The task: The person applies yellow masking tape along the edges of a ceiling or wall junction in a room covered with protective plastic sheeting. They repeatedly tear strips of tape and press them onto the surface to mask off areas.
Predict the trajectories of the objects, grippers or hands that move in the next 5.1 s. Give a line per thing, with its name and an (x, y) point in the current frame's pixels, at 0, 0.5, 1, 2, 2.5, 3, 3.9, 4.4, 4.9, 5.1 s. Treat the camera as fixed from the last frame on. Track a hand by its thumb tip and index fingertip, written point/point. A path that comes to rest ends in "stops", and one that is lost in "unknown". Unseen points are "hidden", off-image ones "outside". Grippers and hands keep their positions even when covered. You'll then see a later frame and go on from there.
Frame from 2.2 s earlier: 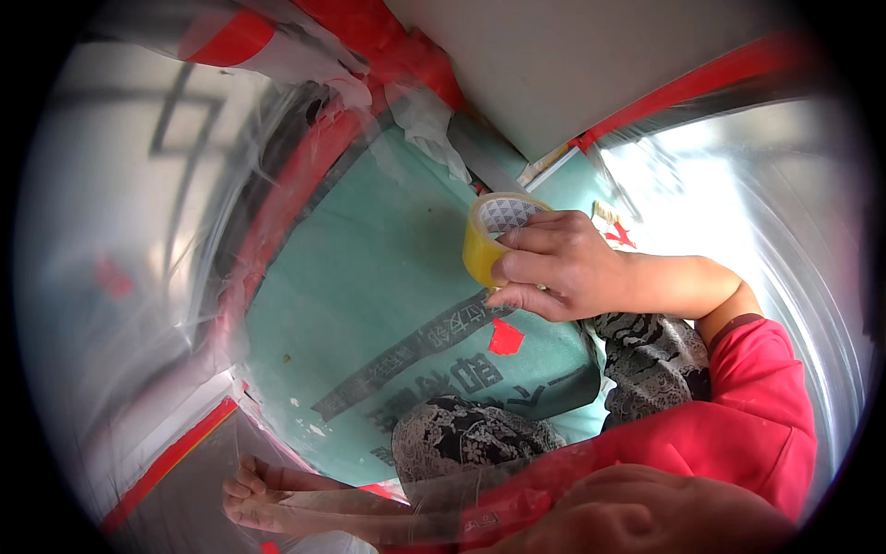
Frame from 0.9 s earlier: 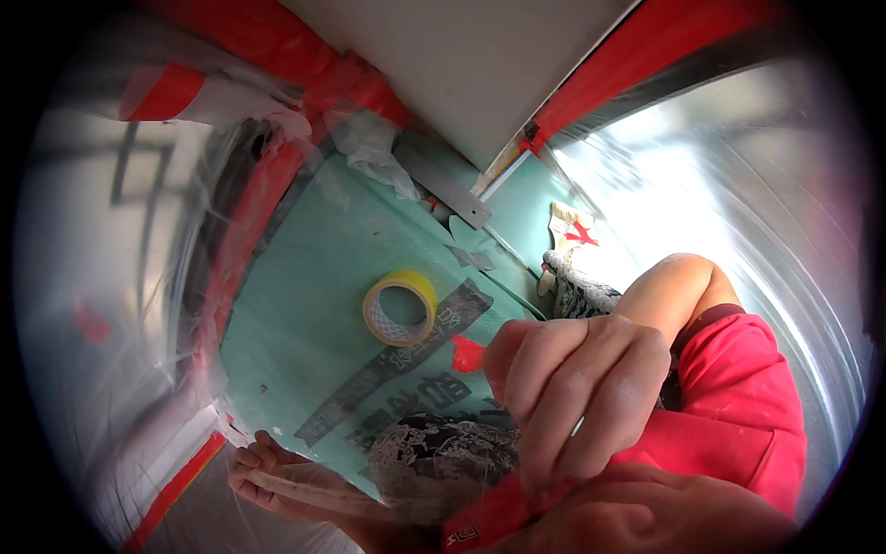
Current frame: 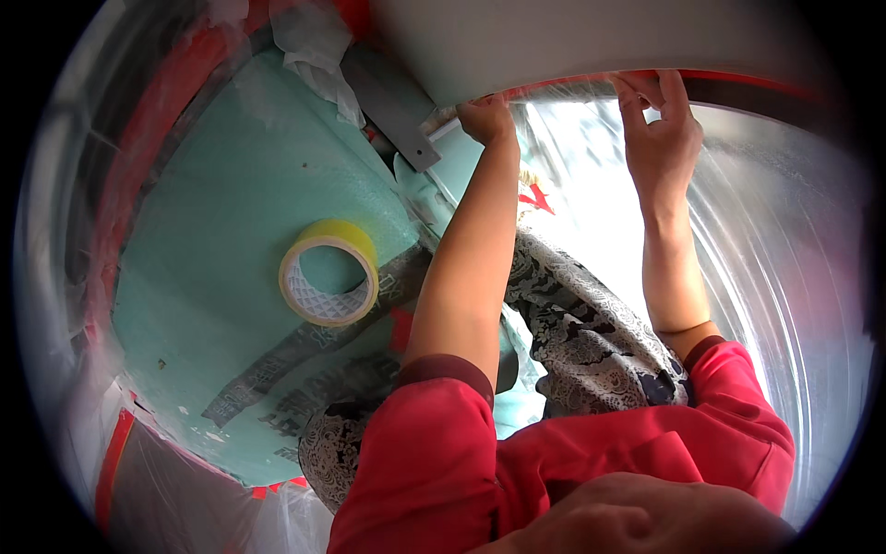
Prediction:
strip of clear tape: (568, 87) (548, 84) (539, 81) (538, 82) (540, 82) (543, 82) (549, 83) (550, 87) stops
left hand: (488, 89)/(481, 89) (498, 96)/(491, 95) (500, 91)/(499, 81) (512, 93)/(502, 74) (514, 86)/(501, 69) (513, 95)/(489, 74) (525, 85)/(523, 69) (562, 91)/(549, 68) (578, 102)/(552, 70) (584, 108)/(553, 69)
right hand: (616, 82)/(639, 52) (606, 74)/(615, 50) (571, 75)/(571, 54) (565, 78)/(557, 65) (566, 76)/(563, 63) (564, 77)/(561, 66) (562, 80)/(563, 67) (561, 79)/(570, 65) (577, 126)/(578, 102) (593, 194)/(579, 183)

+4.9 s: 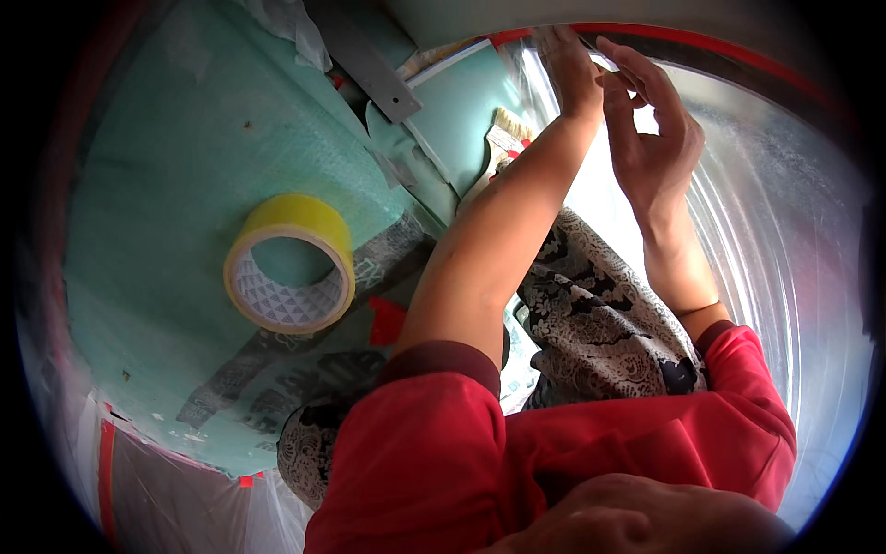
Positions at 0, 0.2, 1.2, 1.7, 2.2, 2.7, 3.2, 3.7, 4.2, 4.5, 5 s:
yellow tape roll: (289, 265) (289, 265) (289, 265) (289, 265) (289, 265) (289, 265) (289, 265) (289, 265) (289, 265) (263, 301) (231, 421)
strip of clear tape: (570, 36) (568, 36) (562, 34) (547, 32) (556, 41) (555, 37) (561, 30) hidden hidden hidden hidden
wooden-handled paintbrush: (505, 144) (505, 144) (505, 144) (505, 144) (505, 144) (505, 144) (505, 144) (505, 144) (505, 144) (505, 144) (487, 215)
left hand: (591, 55)/(565, 18) (597, 61)/(568, 16) (553, 52)/(528, 9) (503, 33)/(502, 24) (538, 51)/(505, 15) (528, 27)/(508, 12) (604, 48)/outside (533, 234)/(601, 182) (360, 364)/(325, 331) (296, 350)/(285, 342) (255, 401)/(240, 405)
right hand: (614, 75)/(618, 50) (619, 154)/(609, 141) (565, 218)/(564, 212) (561, 219)/(552, 216) (555, 214)/(541, 210) (544, 220)/(534, 210) (522, 217)/(515, 209) (506, 196)/(501, 184) (479, 183)/(469, 167) (477, 184)/(474, 166) (410, 250)/(369, 247)

